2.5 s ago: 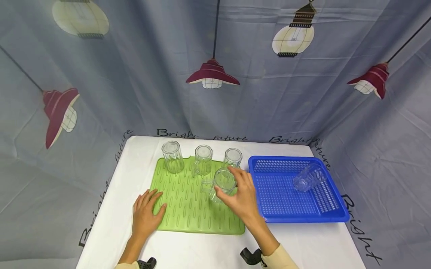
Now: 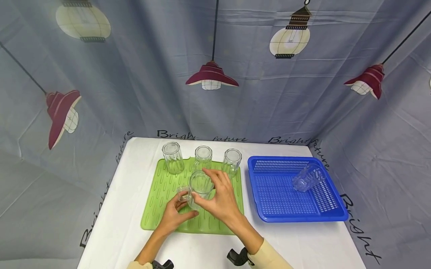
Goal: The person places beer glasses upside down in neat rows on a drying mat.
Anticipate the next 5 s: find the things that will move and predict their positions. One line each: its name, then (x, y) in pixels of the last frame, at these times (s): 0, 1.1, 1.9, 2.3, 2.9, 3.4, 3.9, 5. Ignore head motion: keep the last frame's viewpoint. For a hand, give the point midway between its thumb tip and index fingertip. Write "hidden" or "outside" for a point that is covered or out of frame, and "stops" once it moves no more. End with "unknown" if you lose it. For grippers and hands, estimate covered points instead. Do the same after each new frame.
clear glass beer mug: (199, 190) (199, 189) (199, 188) (180, 199) (180, 197) (177, 191) (176, 186) (176, 182)
left hand: (198, 201) (201, 200) (195, 195) (189, 190) (188, 189) (183, 183) (182, 180) (183, 177)
right hand: (203, 182) (207, 181) (214, 176) (216, 176) (217, 176) (221, 177) (230, 178) (279, 183)

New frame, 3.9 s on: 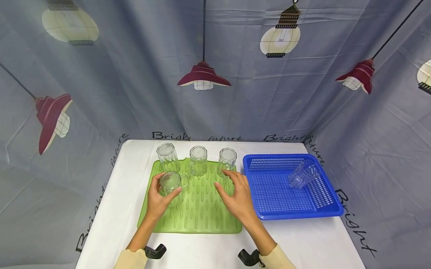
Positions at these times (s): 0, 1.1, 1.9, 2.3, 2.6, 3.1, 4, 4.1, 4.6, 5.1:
left hand: (178, 181) (178, 178) (183, 177) (180, 178) (176, 182) (170, 195) (169, 206) stops
right hand: (225, 177) (274, 181) (294, 179) (297, 178) (297, 177) (302, 175) (309, 168) (309, 168) (311, 164) (313, 164)

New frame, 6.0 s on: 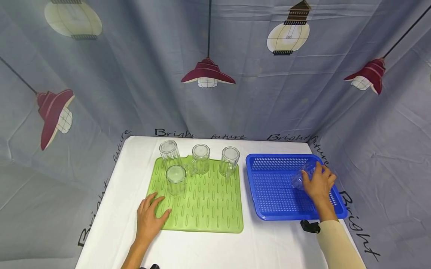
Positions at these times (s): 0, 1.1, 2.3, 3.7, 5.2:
clear glass beer mug: (306, 176) (306, 175) (305, 173) (297, 170) (282, 170)
right hand: (318, 167) (320, 166) (318, 163) (307, 159) (290, 160)

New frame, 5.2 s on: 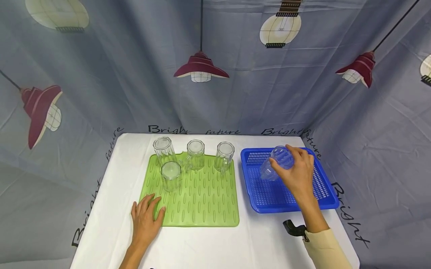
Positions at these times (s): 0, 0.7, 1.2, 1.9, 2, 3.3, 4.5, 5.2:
clear glass beer mug: (277, 164) (270, 163) (264, 163) (250, 167) (248, 167) (226, 183) (216, 190) (217, 186)
left hand: (168, 203) (178, 203) (183, 201) (203, 199) (205, 198) (219, 193) (220, 197) (215, 194)
right hand: (284, 153) (277, 153) (270, 153) (255, 158) (254, 158) (228, 175) (218, 185) (234, 174)

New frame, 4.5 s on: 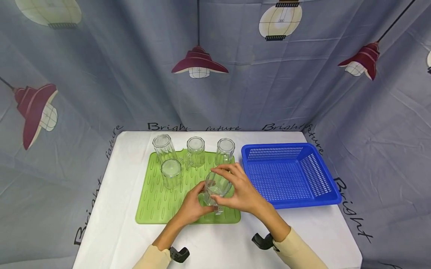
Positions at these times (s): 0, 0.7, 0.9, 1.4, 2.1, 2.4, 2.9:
clear glass beer mug: (217, 188) (217, 184) (216, 181) (211, 193) (206, 187) (208, 184) (209, 178)
left hand: (221, 195) (216, 191) (213, 190) (216, 189) (217, 183) (219, 179) (220, 173)
right hand: (218, 183) (234, 172) (240, 168) (246, 168) (248, 169) (250, 170) (252, 173)

